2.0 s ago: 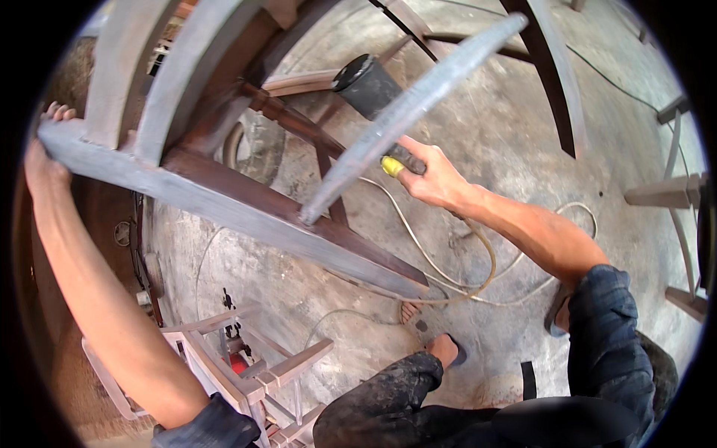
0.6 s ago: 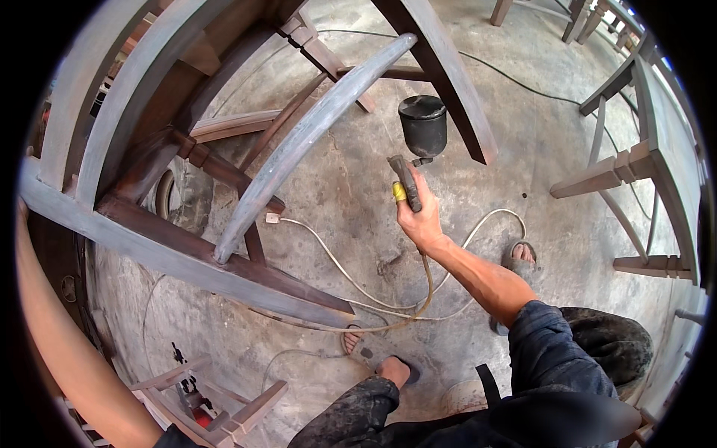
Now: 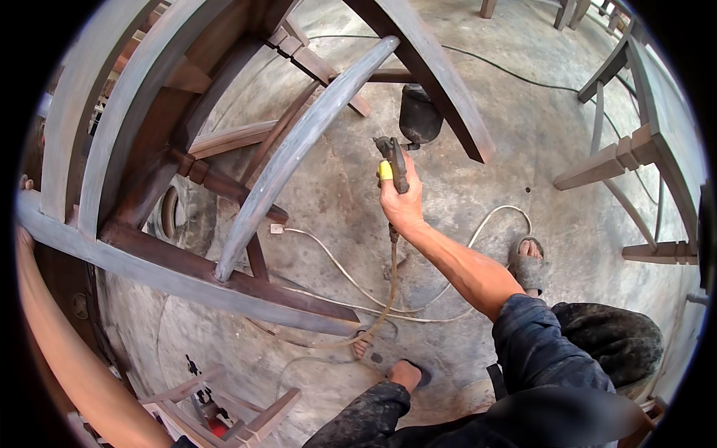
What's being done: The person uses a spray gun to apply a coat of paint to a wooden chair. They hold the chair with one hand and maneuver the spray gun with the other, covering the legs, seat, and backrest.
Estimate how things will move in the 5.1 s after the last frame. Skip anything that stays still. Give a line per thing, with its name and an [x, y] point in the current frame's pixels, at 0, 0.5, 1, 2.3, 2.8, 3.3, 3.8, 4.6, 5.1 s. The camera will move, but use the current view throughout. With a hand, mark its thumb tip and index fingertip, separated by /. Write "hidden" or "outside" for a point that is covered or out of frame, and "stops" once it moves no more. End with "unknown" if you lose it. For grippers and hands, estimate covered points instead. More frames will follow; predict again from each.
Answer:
wooden slat-back chair: hidden [170, 85] [168, 100] hidden hidden [168, 108] [177, 99] [121, 143] [130, 140]
spray gun with black cup: [401, 148] [401, 175] [463, 197] [434, 197] [467, 197] [390, 164] [410, 172] [329, 122] [325, 92]
right hand: [384, 173]/[392, 149] [387, 207]/[392, 178] [442, 242]/[449, 204] [399, 229]/[422, 181] [421, 228]/[445, 184] [383, 198]/[398, 161] [380, 205]/[395, 171] [317, 153]/[320, 123] [320, 121]/[316, 97]

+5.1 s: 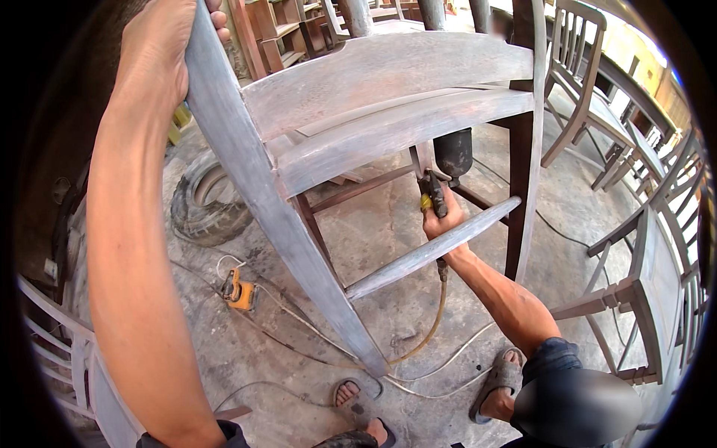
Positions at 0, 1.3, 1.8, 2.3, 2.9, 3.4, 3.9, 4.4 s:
wooden slat-back chair: [387, 129] [389, 130] [386, 129] [355, 119] [369, 118] [401, 111] [345, 128] [293, 131]
spray gun with black cup: [439, 183] [435, 198] [385, 225] [397, 217] [428, 299] [570, 305] [573, 254] [548, 218]
left hand: outside outside outside outside outside/[187, 3] outside/[213, 9] [136, 34]/[146, 41] [84, 65]/[101, 58]
right hand: [425, 201]/[431, 182] [424, 219]/[424, 199] [381, 253]/[383, 230] [392, 247]/[391, 224] [424, 328]/[424, 301] [555, 341]/[562, 309] [561, 277]/[567, 251] [540, 244]/[546, 217]

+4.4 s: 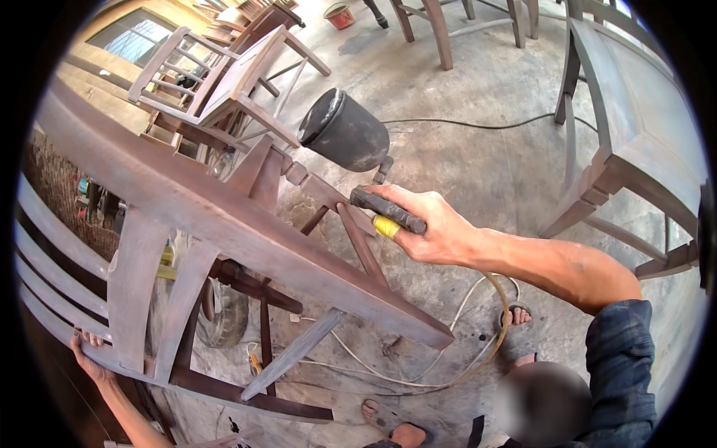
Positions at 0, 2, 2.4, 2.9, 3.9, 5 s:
wooden slat-back chair: [196, 258] [191, 284] [191, 285] [190, 284] [169, 268] [160, 259]
spray gun with black cup: [373, 188] [371, 185] [377, 199] [368, 187] [406, 222] [417, 235]
left hand: [76, 333]/[79, 323] [76, 342]/[80, 337] [77, 346]/[79, 333] [76, 346]/[78, 334] [72, 325]/[78, 329] [70, 320]/[76, 323]
right hand: [384, 226]/[365, 192] [379, 216]/[363, 188] [382, 228]/[368, 202] [377, 216]/[360, 189] [413, 248]/[400, 222] [421, 260]/[410, 234]

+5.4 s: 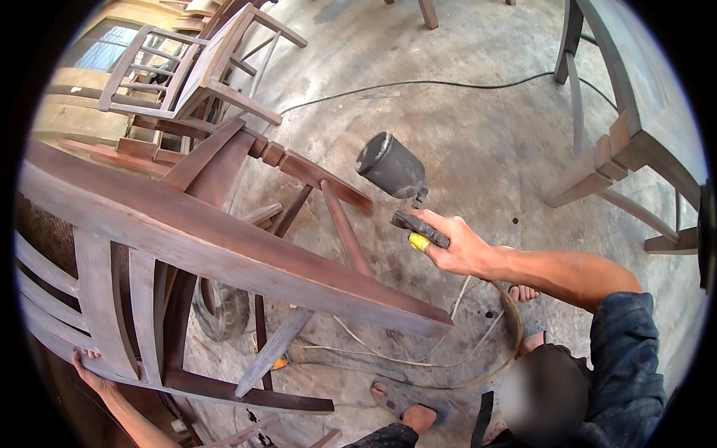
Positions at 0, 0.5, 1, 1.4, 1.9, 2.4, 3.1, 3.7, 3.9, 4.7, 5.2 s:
wooden slat-back chair: [148, 267] [176, 243] [189, 289] [147, 359] [165, 352] [167, 298] [178, 239] [172, 250] [171, 252] [174, 268] [178, 257]
spray gun with black cup: [412, 213] [475, 187] [644, 234] [493, 385] [574, 421] outside outside outside outside outside outside
left hand: [75, 349]/[82, 351] [75, 347]/[79, 342] [76, 346]/[84, 341] [62, 353]/[78, 349] [69, 354]/[84, 355] [70, 333]/[80, 334] [77, 312]/[84, 315] [76, 313]/[82, 312] [76, 314]/[81, 313] [76, 321]/[82, 320] [77, 320]/[83, 318]
right hand: [421, 243]/[406, 214] [479, 231]/[461, 189] [602, 329]/[580, 291] [467, 405]/[471, 379] [520, 447]/[537, 411] outside outside/[461, 447] outside outside outside outside

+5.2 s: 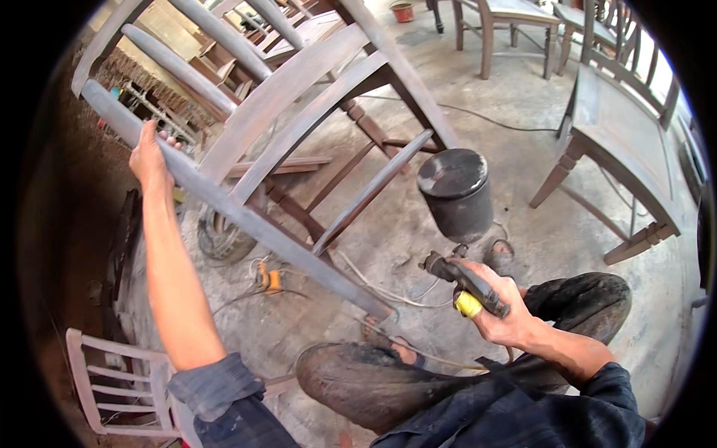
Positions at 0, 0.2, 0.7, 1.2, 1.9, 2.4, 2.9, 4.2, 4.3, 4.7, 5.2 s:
wooden slat-back chair: [303, 121] [307, 119] [331, 138] [357, 149] [386, 116] [384, 119] [379, 120] [369, 126] stops
spray gun with black cup: [459, 260] [513, 219] [555, 188] [551, 202] [520, 162] [508, 160] [484, 190] [477, 208] [490, 198] [486, 197] [452, 220]
left hand: [155, 118]/[158, 124] [155, 121]/[159, 128] [154, 145]/[160, 152] [218, 142]/[210, 157] [300, 152]/[292, 157] [306, 158]/[293, 153] [301, 157]/[293, 155] [307, 152]/[293, 148] stops
right hand: [464, 300]/[454, 261] [500, 258]/[501, 225] [542, 221]/[539, 194] [536, 233]/[536, 206] [511, 186]/[511, 161] [501, 182]/[498, 162] [480, 214]/[477, 194] [471, 238]/[467, 216] [486, 225]/[480, 203] [479, 219]/[475, 206] [450, 248]/[444, 224]

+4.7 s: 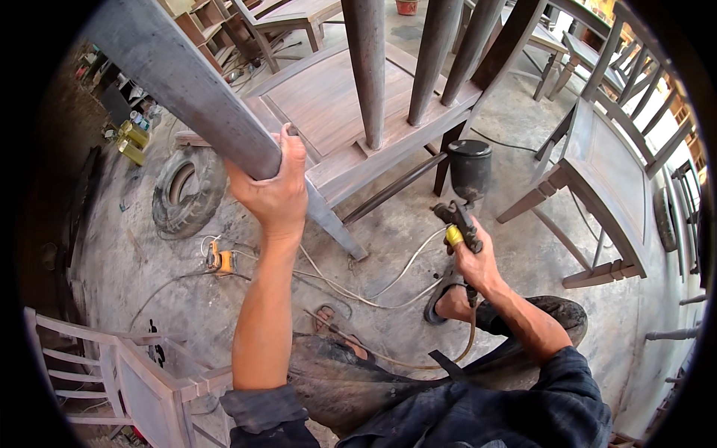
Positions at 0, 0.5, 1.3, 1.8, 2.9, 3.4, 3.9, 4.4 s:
wooden slat-back chair: [358, 121] [356, 119] [379, 120] [383, 113] [382, 112] [368, 111] [371, 116] [376, 115]
spray gun with black cup: [462, 211] [423, 229] [505, 206] [525, 204] [541, 173] [495, 216] [433, 255] [527, 209]
left hand: [283, 134]/[269, 131] [279, 136]/[264, 132] [271, 138]/[257, 132] [262, 135]/[255, 129] [263, 135]/[255, 136] [269, 135]/[255, 130] [271, 135]/[256, 131] [260, 135]/[254, 132]
right hand: [451, 233]/[449, 218] [416, 257]/[414, 232] [490, 224]/[497, 202] [510, 223]/[513, 200] [524, 187]/[523, 173] [480, 245]/[482, 218] [432, 297]/[428, 255] [511, 232]/[514, 208]

